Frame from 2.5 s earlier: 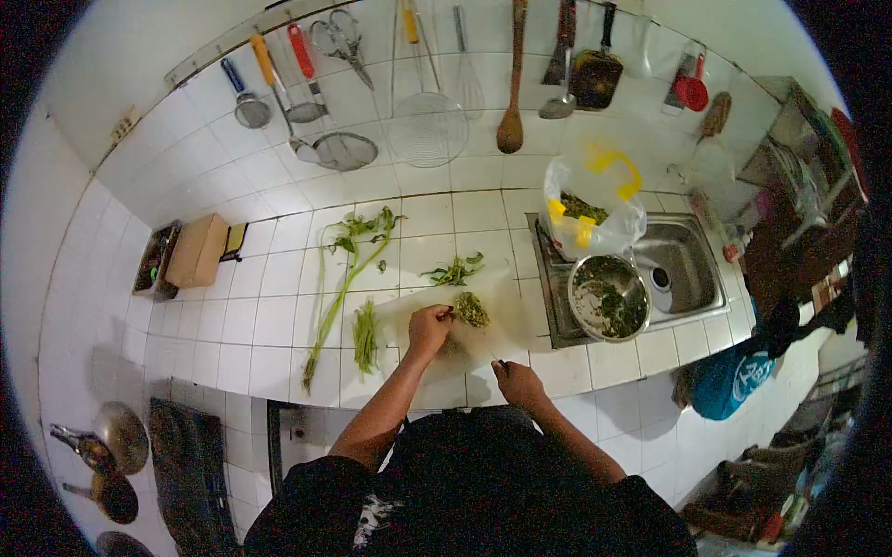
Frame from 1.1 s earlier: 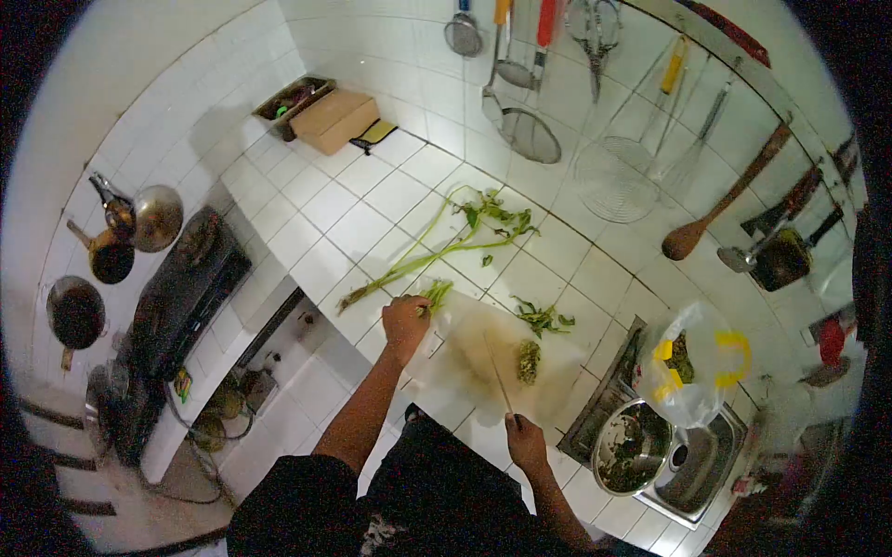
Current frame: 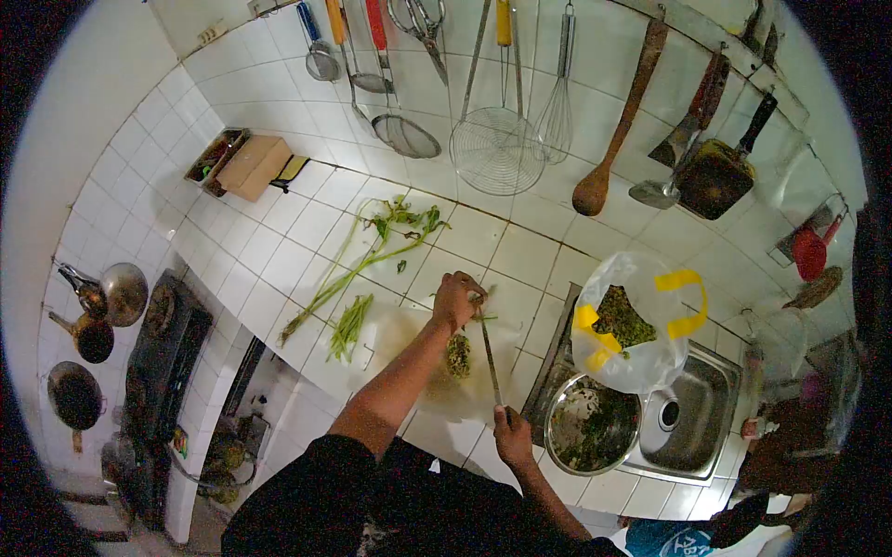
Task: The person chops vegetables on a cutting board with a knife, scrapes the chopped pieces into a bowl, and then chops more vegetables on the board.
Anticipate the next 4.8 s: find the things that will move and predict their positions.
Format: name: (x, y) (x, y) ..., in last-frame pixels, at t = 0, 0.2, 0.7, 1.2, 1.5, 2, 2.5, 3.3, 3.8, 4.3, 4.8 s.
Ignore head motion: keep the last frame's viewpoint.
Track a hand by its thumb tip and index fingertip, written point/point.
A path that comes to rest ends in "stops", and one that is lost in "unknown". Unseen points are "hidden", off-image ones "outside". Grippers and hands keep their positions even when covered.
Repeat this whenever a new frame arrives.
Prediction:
kitchen knife with dark handle: (491, 362) (489, 361) (456, 355) (452, 359) (439, 367) (421, 389) (432, 392) (438, 387) (427, 375) (439, 389) (444, 384)
small bunch of leafy green sprigs: hidden hidden hidden (394, 357) (397, 360) (400, 368) (374, 346) (400, 352) (399, 349) (399, 352) (408, 340)
thin green stem piece: hidden (432, 296) (414, 295) (405, 323) stops
left hand: (479, 300)/(483, 290) (430, 315)/(426, 307) (409, 292)/(406, 286) (393, 354)/(385, 345) (398, 367)/(394, 356) (394, 373)/(391, 368) (379, 350)/(377, 348) (399, 356)/(397, 348) (400, 358)/(396, 350) (399, 354)/(394, 346) (412, 339)/(406, 331)
right hand: (497, 408)/(500, 419) (497, 407)/(498, 419) (469, 395)/(473, 413) (465, 398)/(470, 417) (456, 403)/(464, 414) (432, 404)/(447, 410) (446, 413)/(457, 420) (449, 408)/(459, 415) (438, 391)/(453, 400) (453, 411)/(470, 423) (460, 415)/(473, 422)

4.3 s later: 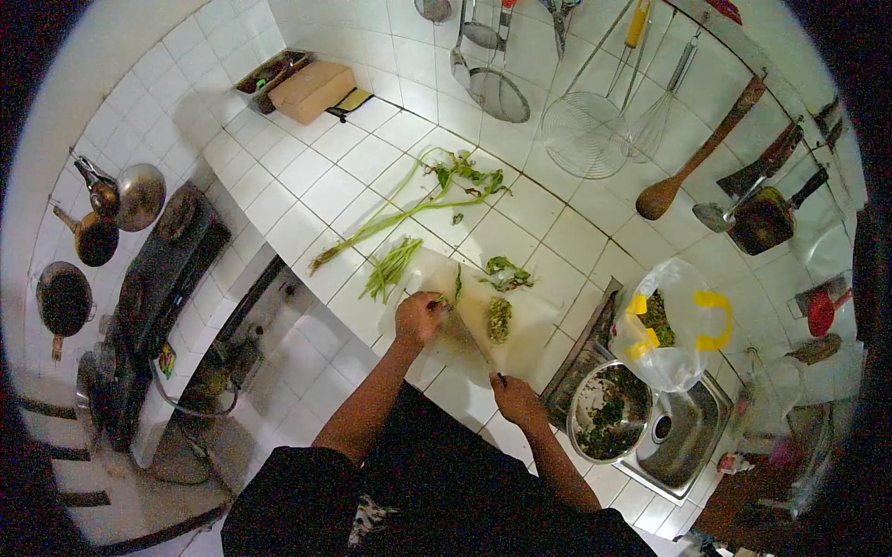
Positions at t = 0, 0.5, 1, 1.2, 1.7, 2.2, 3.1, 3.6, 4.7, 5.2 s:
kitchen knife with dark handle: (479, 348) (487, 343) (496, 344) (492, 347) (490, 346) (482, 352) (468, 337) (464, 336) (486, 345) (479, 346)
small bunch of leafy green sprigs: (442, 304) (455, 293) (448, 304) (443, 299) (452, 307) (450, 307) (450, 306) (450, 305) (457, 308) (461, 301)
left hand: (442, 305)/(438, 297) (459, 293)/(455, 283) (441, 287)/(441, 279) (439, 305)/(436, 299) (449, 317)/(449, 306) (444, 317)/(440, 311) (442, 317)/(441, 312) (440, 324)/(439, 317) (461, 315)/(457, 300) (451, 310)/(455, 304)
right hand: (492, 372)/(501, 389) (500, 377)/(504, 389) (506, 378)/(510, 389) (502, 377)/(507, 386) (498, 377)/(504, 389) (485, 374)/(491, 385) (474, 357)/(481, 368) (471, 355)/(480, 366) (492, 379)/(494, 392) (481, 372)/(483, 387)

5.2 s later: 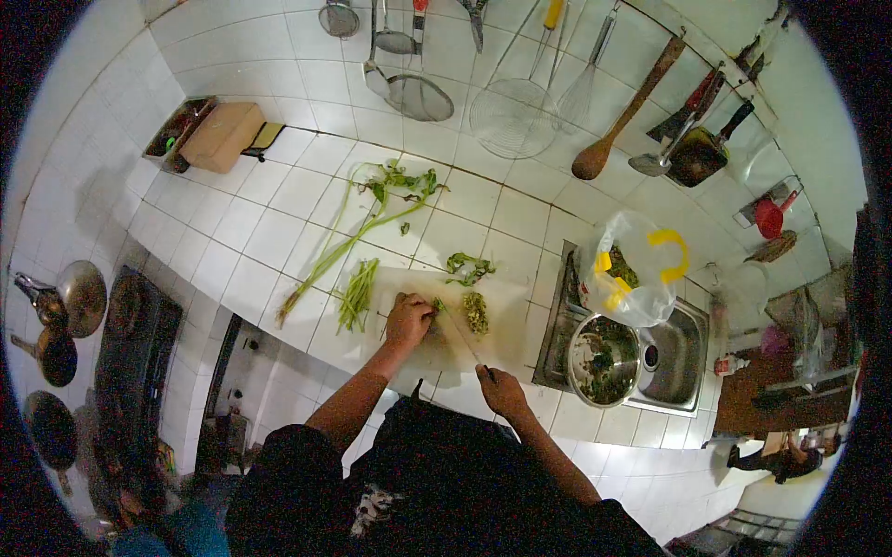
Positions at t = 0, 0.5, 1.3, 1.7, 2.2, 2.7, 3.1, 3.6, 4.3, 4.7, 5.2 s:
kitchen knife with dark handle: (468, 343) (456, 342) (453, 346) (481, 348) (483, 353) (480, 354) (478, 359) (474, 365) (464, 353) (475, 354) (484, 356)
small bunch of leafy green sprigs: (436, 306) (435, 307) (432, 296) (437, 291) (437, 301) (443, 321) stops
left hand: (429, 317)/(431, 311) (426, 316)/(426, 310) (421, 292)/(418, 289) (437, 302)/(434, 290) (436, 309)/(437, 298) (442, 329)/(441, 325) (450, 333)/(444, 328) (438, 332)/(438, 326) (438, 331)/(438, 323) (421, 293)/(421, 284) (428, 312)/(425, 304)
right hand: (480, 367)/(484, 379) (468, 366)/(478, 382) (466, 370)/(471, 383) (484, 368)/(486, 382) (488, 377)/(487, 386) (488, 379)/(488, 389) (485, 384)/(486, 394) (483, 384)/(489, 401) (472, 369)/(478, 383) (481, 373)/(483, 386) (492, 377)/(493, 392)

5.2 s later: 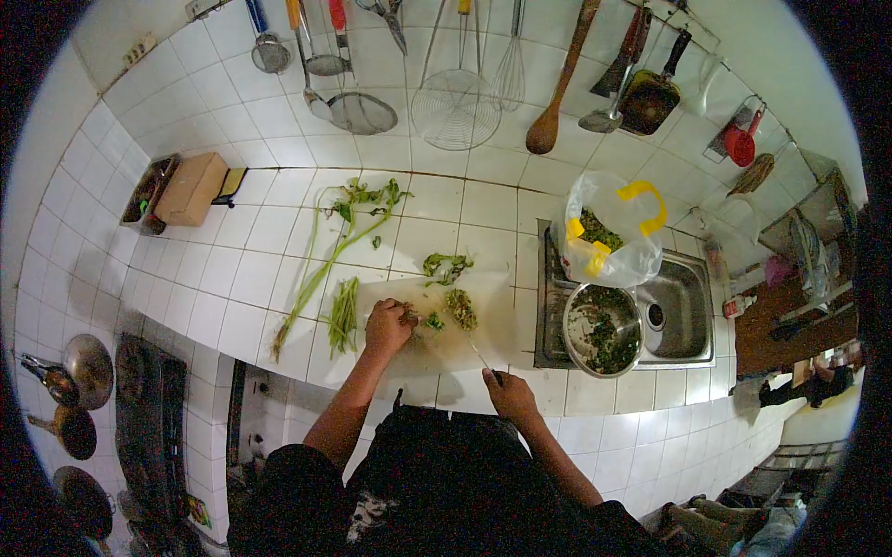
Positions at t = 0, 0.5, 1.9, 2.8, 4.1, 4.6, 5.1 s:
kitchen knife with dark handle: (475, 350) (476, 355) (489, 356) (478, 359) (460, 362) (468, 358) (460, 355)
left hand: (412, 318)/(408, 310) (403, 314)/(406, 307) (442, 318)/(435, 312) (427, 328)/(427, 318) (423, 334)/(422, 321) (426, 330)/(427, 319) (424, 330)/(416, 320)
right hand: (486, 369)/(493, 384) (489, 376)/(493, 389) (498, 376)/(504, 391) (488, 377)/(491, 386) (473, 382)/(486, 399) stops

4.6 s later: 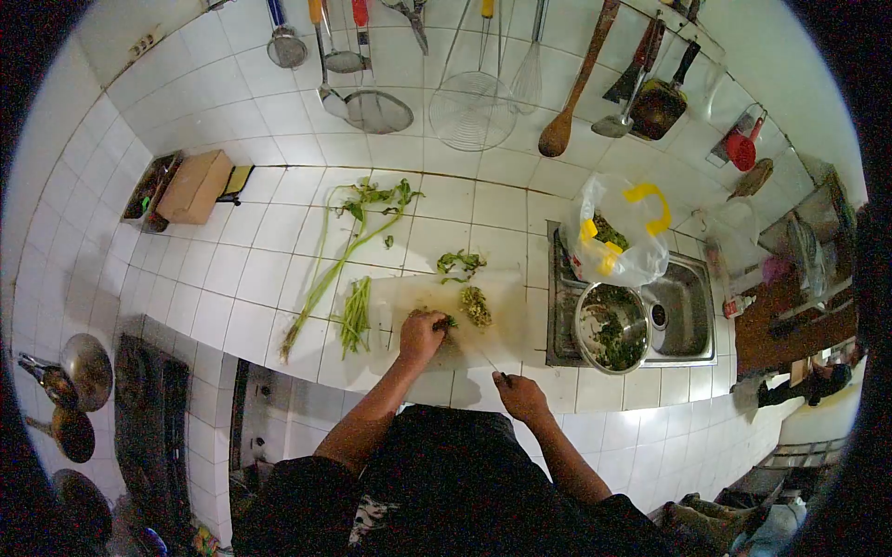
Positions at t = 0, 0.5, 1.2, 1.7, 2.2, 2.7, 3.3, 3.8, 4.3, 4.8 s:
kitchen knife with dark handle: (485, 356) (476, 354) (477, 351) (496, 357) (516, 351) (518, 356) (490, 348) stops
left hand: (442, 329)/(442, 318) (439, 329)/(431, 319) (438, 331)/(432, 322) (439, 330)/(439, 324) (449, 322)/(448, 314) (461, 326)/(455, 314) (445, 326)/(442, 319) stops
right hand: (497, 373)/(506, 391) (490, 373)/(503, 388) (488, 369)/(498, 382) (508, 376)/(515, 391) (528, 373)/(530, 387) (530, 377)/(534, 391) (504, 366)/(510, 380) stops

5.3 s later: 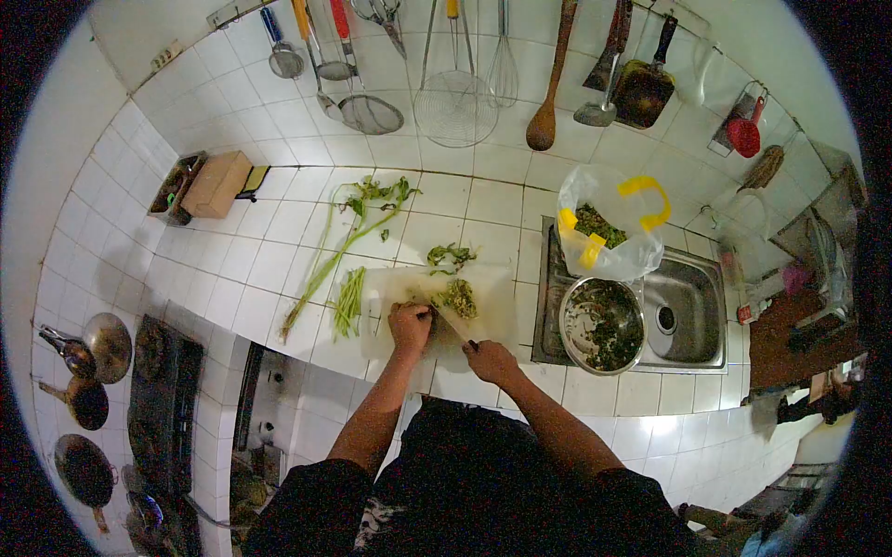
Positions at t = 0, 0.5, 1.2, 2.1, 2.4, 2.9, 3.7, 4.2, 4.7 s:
kitchen knife with dark handle: (454, 327) (461, 333) (455, 334) (456, 339) (451, 334) (462, 328) (454, 346) (454, 335) (454, 336)
left hand: (427, 316)/(426, 310) (429, 315)/(426, 310) (425, 317)/(424, 310) (426, 319)/(423, 312) (426, 319)/(423, 313) (427, 315)/(425, 310) (421, 314)/(417, 313) (408, 323)/(406, 313) (407, 346)/(407, 339)
right hand: (464, 342)/(479, 361) (477, 348)/(491, 367) (466, 350)/(484, 369) (469, 352)/(486, 372) (463, 349)/(480, 366) (476, 346)/(488, 362) (466, 367)/(479, 383) (464, 356)/(475, 371) (461, 351)/(471, 369)

